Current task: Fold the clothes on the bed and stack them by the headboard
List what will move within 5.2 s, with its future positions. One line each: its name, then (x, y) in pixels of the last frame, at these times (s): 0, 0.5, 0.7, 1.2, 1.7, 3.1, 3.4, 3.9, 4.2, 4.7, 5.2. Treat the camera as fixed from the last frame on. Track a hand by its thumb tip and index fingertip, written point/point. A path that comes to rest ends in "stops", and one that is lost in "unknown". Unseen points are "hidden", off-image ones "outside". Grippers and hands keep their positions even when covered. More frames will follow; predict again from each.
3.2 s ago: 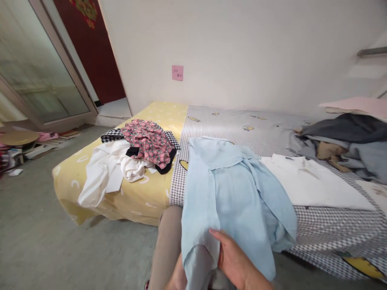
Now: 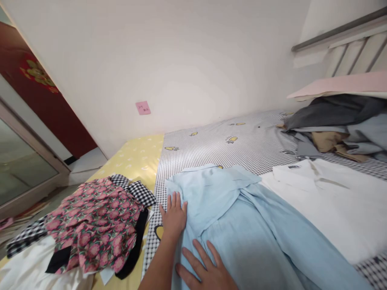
light blue shirt: (242, 234) (243, 231) (242, 232) (247, 245) (236, 237) (235, 230) (236, 229) (239, 245) (238, 242) (237, 244) (237, 247)
left hand: (184, 203)/(178, 194) (184, 192)/(176, 185) (184, 197)/(176, 189) (183, 219)/(179, 206) (184, 218)/(178, 205) (183, 221)/(180, 210) (184, 222)/(183, 216) (184, 219)/(180, 213) stops
right hand: (187, 285)/(174, 269) (188, 268)/(181, 265) (185, 289)/(177, 264) outside/(178, 280) (234, 191)/(233, 196) (187, 226)/(180, 204) (193, 243)/(183, 224) (237, 224)/(232, 211) (226, 222)/(227, 217) (233, 218)/(236, 220) (226, 219)/(228, 217)

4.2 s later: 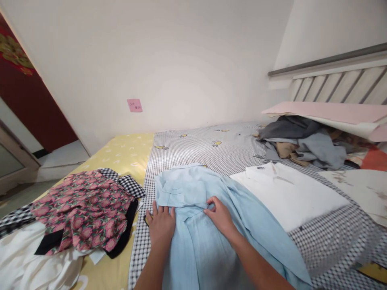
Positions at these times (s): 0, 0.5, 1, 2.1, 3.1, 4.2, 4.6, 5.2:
light blue shirt: (215, 226) (214, 227) (213, 229) (215, 230) (215, 244) (209, 258) (208, 257) (204, 248)
left hand: (171, 209)/(167, 204) (171, 208)/(167, 204) (172, 209)/(167, 204) (163, 213)/(159, 196) (160, 222)/(163, 203) outside/(209, 275) outside/(211, 279) outside
right hand: (207, 210)/(207, 206) (212, 207)/(214, 208) (207, 208)/(209, 206) (208, 211)/(200, 206) (194, 213)/(190, 202) outside outside outside

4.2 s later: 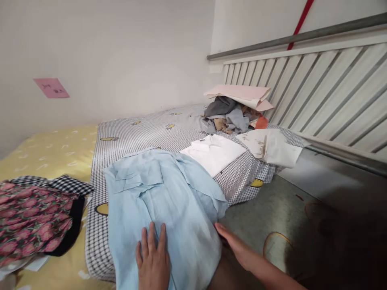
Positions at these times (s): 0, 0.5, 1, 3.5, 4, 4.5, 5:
light blue shirt: (163, 217) (161, 216) (160, 212) (162, 216) (162, 219) (157, 223) (162, 227)
left hand: (158, 249)/(163, 228) (160, 247)/(165, 229) (206, 252)/(212, 240) unknown
right hand: (215, 224)/(213, 227) (210, 223)/(204, 226) (214, 222)/(212, 225) (198, 179)/(198, 181) (213, 211)/(210, 206) outside/(209, 283) (209, 220)/(206, 219)

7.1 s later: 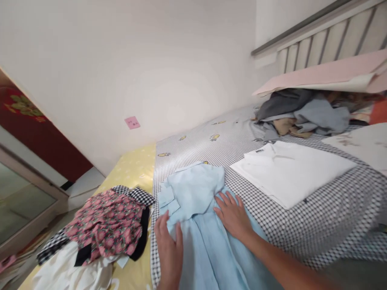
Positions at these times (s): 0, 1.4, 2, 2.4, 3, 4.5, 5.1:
light blue shirt: (206, 230) (200, 226) (195, 218) (195, 219) (201, 220) (197, 231) (200, 234)
left hand: (175, 225)/(167, 212) (158, 229)/(155, 212) (178, 223)/(177, 210) (178, 224)/(177, 211) (178, 223)/(177, 211) (123, 258)/(113, 252) (112, 247)/(109, 258)
right hand: (215, 207)/(214, 197) (214, 206)/(214, 192) (202, 193)/(204, 184) (203, 180)/(207, 172) (198, 192)/(194, 182) (200, 196)/(201, 187) (200, 196)/(201, 187)

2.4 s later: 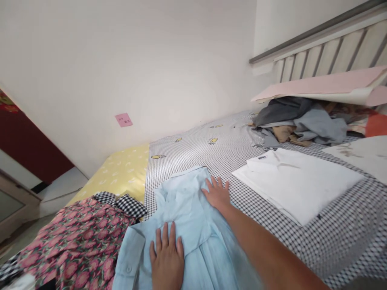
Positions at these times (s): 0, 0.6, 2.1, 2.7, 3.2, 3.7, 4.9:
light blue shirt: (193, 235) (200, 239) (197, 256) (201, 257) (205, 251) (205, 244) (206, 242)
left hand: (174, 242)/(173, 224) (174, 242)/(172, 225) outside (84, 286)/outside (106, 234)/(105, 237) (171, 179)/(173, 174) (204, 230)/(200, 212)
right hand: (202, 188)/(207, 179) (198, 203)/(193, 190) (200, 207)/(200, 196) (201, 206)/(200, 196) (199, 205)/(199, 194) (200, 204)/(199, 194) (206, 204)/(199, 194)

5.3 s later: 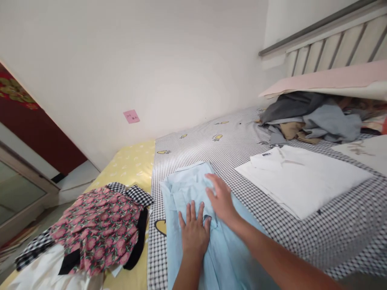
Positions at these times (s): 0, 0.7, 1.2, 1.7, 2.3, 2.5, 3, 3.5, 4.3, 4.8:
light blue shirt: (209, 230) (214, 247) outside outside outside outside (220, 266) (213, 230) (207, 227) (206, 231)
left hand: (205, 219)/(203, 204) (208, 219)/(201, 204) outside/(231, 286) outside outside outside outside/(195, 289) (184, 233)/(183, 231) (164, 232)/(173, 229) outside/(174, 274)
right hand: (209, 189)/(204, 177) (216, 219)/(211, 204) (253, 281)/(236, 247) outside outside outside (269, 267)/(263, 266) (242, 216)/(237, 212) (237, 202)/(236, 200) (238, 203)/(238, 200)

